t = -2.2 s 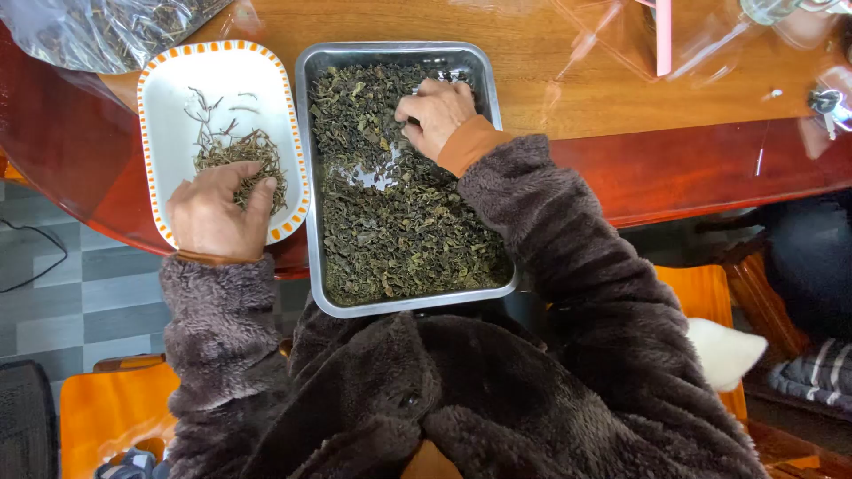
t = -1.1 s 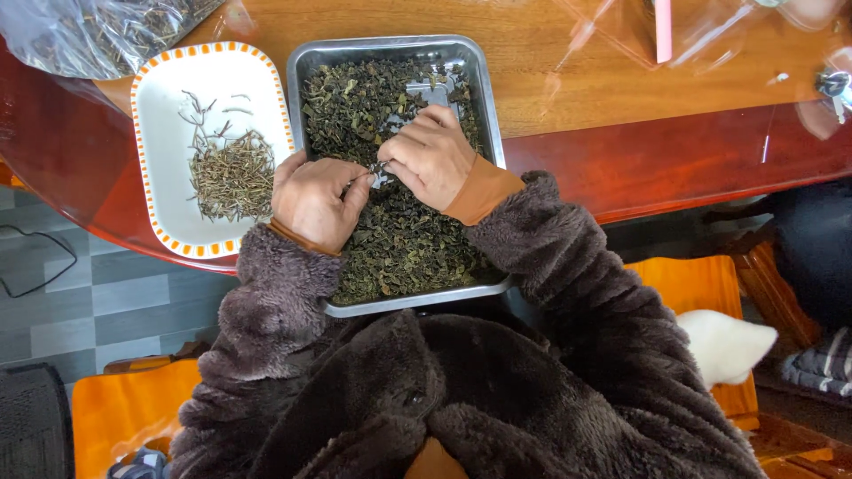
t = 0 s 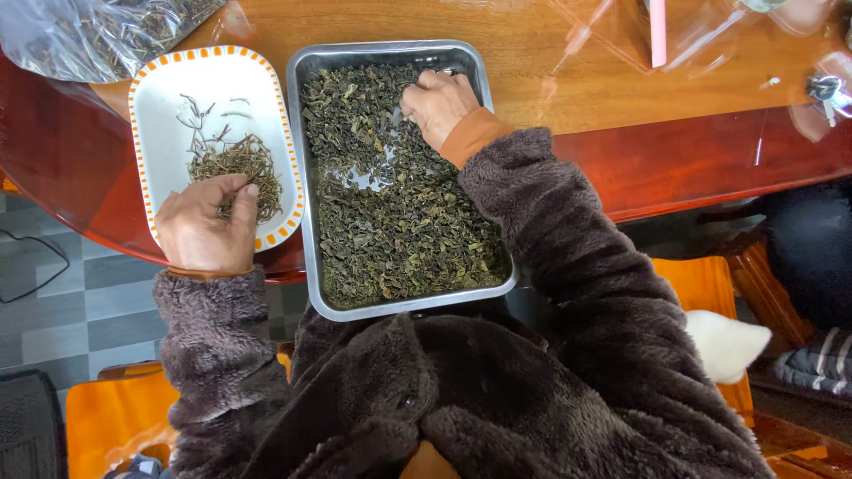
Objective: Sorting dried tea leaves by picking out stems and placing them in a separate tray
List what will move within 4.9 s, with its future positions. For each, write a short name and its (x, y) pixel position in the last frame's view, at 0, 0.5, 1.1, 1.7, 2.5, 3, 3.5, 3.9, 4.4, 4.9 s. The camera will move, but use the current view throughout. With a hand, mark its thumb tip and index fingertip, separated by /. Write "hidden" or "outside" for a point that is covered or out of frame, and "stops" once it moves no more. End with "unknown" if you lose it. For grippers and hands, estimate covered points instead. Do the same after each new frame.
thin dried tea stem: hidden (414, 128) (378, 183) (381, 184) (373, 185) hidden hidden hidden hidden hidden
left hand: (250, 186)/(243, 182) (289, 176)/(285, 167) (378, 182)/(371, 186) (376, 187)/(379, 184) (377, 186)/(374, 184) (345, 178)/(346, 185) (255, 184)/(252, 197) (257, 185)/(253, 195) (254, 191)/(249, 194) (254, 194)/(250, 193)
right hand: (421, 109)/(408, 113) (416, 129)/(413, 127) (383, 182)/(388, 185) (382, 173)/(381, 180) (385, 176)/(378, 187) (402, 139)/(398, 143) (418, 85)/(403, 78) (425, 121)/(427, 127) (434, 127)/(425, 127) (424, 103)/(420, 100)

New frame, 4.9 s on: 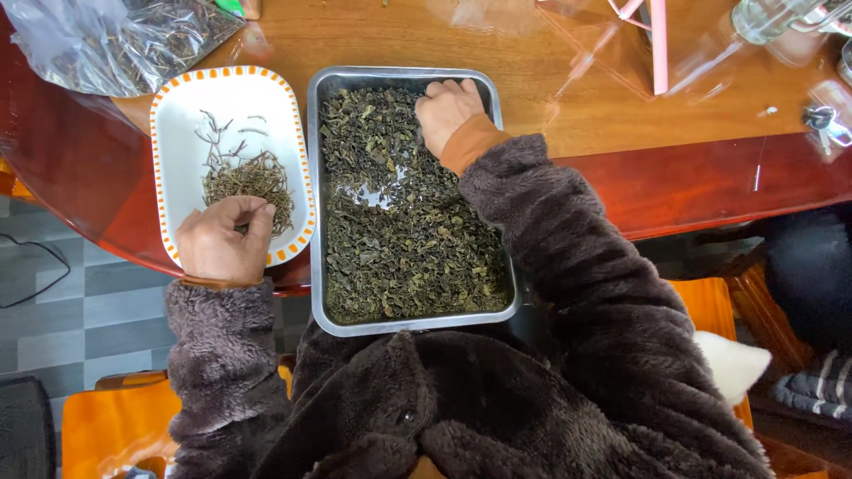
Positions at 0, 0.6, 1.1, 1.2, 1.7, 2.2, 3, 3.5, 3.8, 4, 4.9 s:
left hand: (268, 207)/(264, 206) (271, 207)/(264, 202) (394, 207)/(404, 193) (395, 209)/(402, 199) (231, 194)/(228, 194) (243, 204)/(237, 199) (261, 204)/(260, 198) (277, 206)/(274, 199) (377, 201)/(369, 187) (377, 209)/(376, 215) (260, 194)/(253, 200)
right hand: (434, 123)/(430, 119) (454, 119)/(451, 128) (400, 211)/(406, 227) (398, 211)/(405, 228) (450, 159)/(444, 154) (424, 170)/(422, 163) (418, 164)/(418, 166) (435, 153)/(426, 154) (403, 182)/(407, 192) (385, 201)/(395, 207) (500, 181)/(492, 173)

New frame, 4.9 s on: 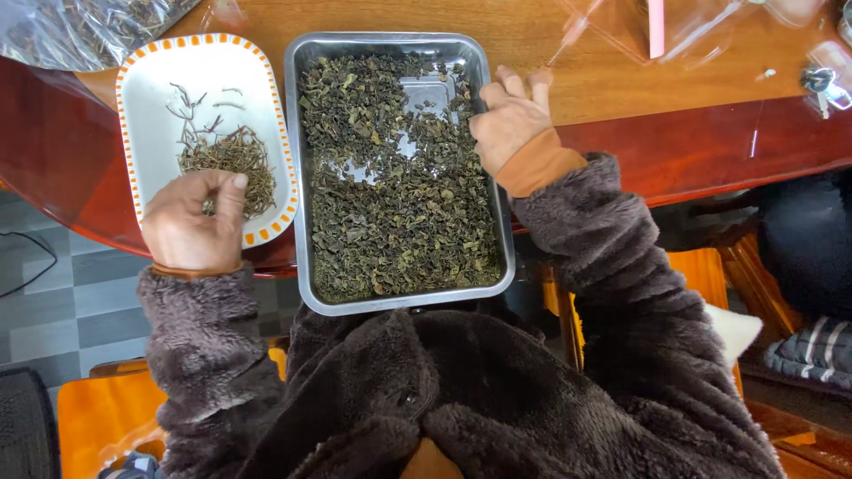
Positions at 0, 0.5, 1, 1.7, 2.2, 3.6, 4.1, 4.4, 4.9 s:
left hand: (239, 174)/(232, 182) (216, 188)/(208, 186) (210, 191)/(208, 185) (218, 193)/(215, 187) (231, 193)/(226, 184) (328, 172)/(330, 174) (247, 180)/(239, 181) stops
right hand: (491, 155)/(483, 147) (446, 126)/(432, 125) (467, 127)/(456, 129) (454, 152)/(451, 152) (455, 143)/(461, 150) (447, 145)/(449, 144) (483, 173)/(478, 174) (436, 119)/(445, 121) (447, 149)/(433, 154)

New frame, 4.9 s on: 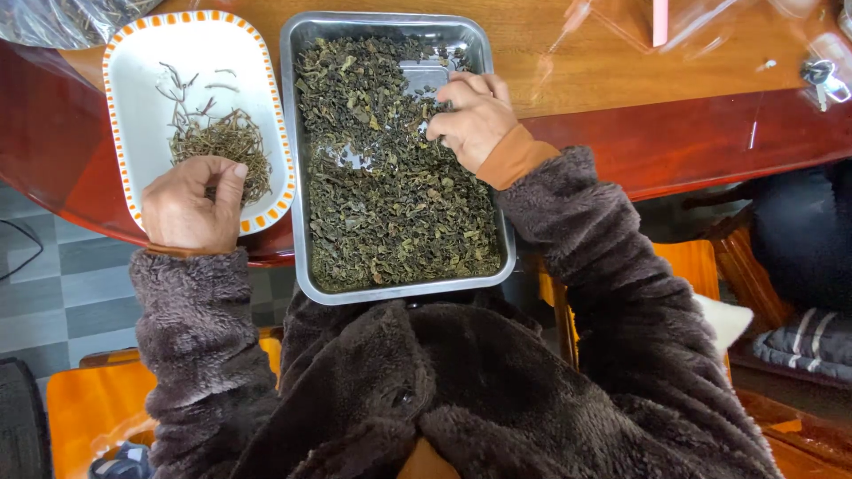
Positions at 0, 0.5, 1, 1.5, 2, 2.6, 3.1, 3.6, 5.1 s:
left hand: (238, 165)/(233, 168) (239, 167)/(234, 169) (241, 170)/(238, 172) (240, 169)/(237, 174) (241, 173)/(237, 176) (242, 173)/(238, 175) (247, 176)/(237, 168) (387, 175)/(379, 174) (253, 171)/(247, 178)
right hand: (447, 137)/(432, 142) (452, 120)/(450, 135) (433, 149)/(434, 152) (438, 156)/(435, 145) (476, 143)/(476, 150) (476, 163)/(469, 155) (449, 133)/(453, 134) (401, 150)/(399, 156) (460, 116)/(455, 112)

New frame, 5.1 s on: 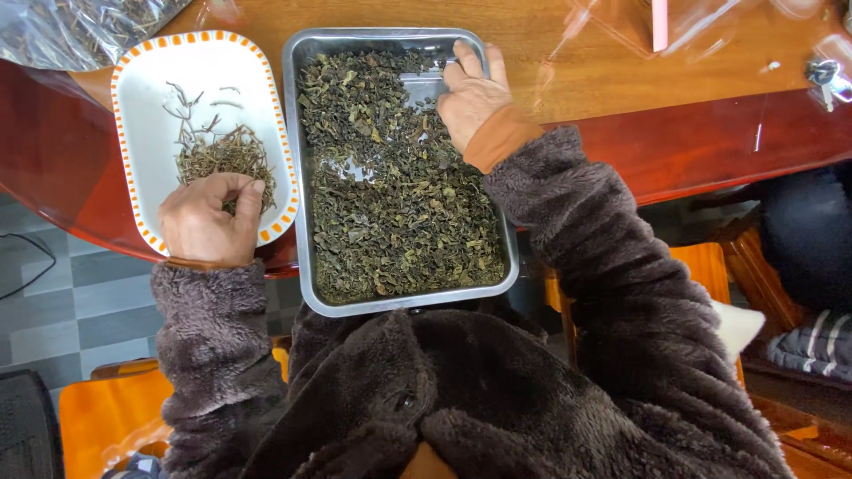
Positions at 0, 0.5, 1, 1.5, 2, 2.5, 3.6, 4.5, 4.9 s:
left hand: (256, 182)/(251, 189) (250, 181)/(246, 187) (249, 182)/(244, 184) (248, 182)/(243, 185) (245, 182)/(241, 179) (403, 189)/(393, 170) (255, 187)/(238, 178) stops
right hand: (460, 123)/(455, 119) (473, 101)/(473, 111) (454, 127)/(452, 116) (450, 122)/(450, 114) (471, 95)/(470, 104) (401, 166)/(399, 180) (449, 133)/(456, 140) (420, 166)/(424, 164) (453, 123)/(462, 127)

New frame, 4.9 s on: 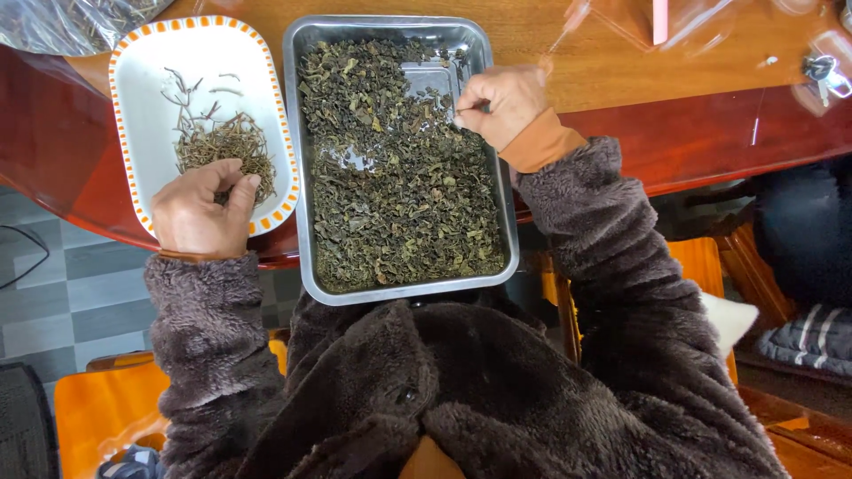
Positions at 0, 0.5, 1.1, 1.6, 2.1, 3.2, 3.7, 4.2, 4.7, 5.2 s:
left hand: (250, 177)/(238, 164) (250, 176)/(238, 163) (248, 177)/(238, 163) (239, 176)/(236, 162) (240, 176)/(236, 163) (241, 174)/(238, 163) (268, 172)/(267, 164) (289, 154)/(287, 146) (336, 132)/(335, 128) (311, 146)/(340, 137)
right hand: (452, 113)/(461, 117) (474, 146)/(464, 133) (466, 99)/(455, 106) (464, 109)/(434, 89) (443, 120)/(439, 120) (470, 131)/(461, 141) (477, 120)/(484, 78) (479, 135)/(486, 89) stops

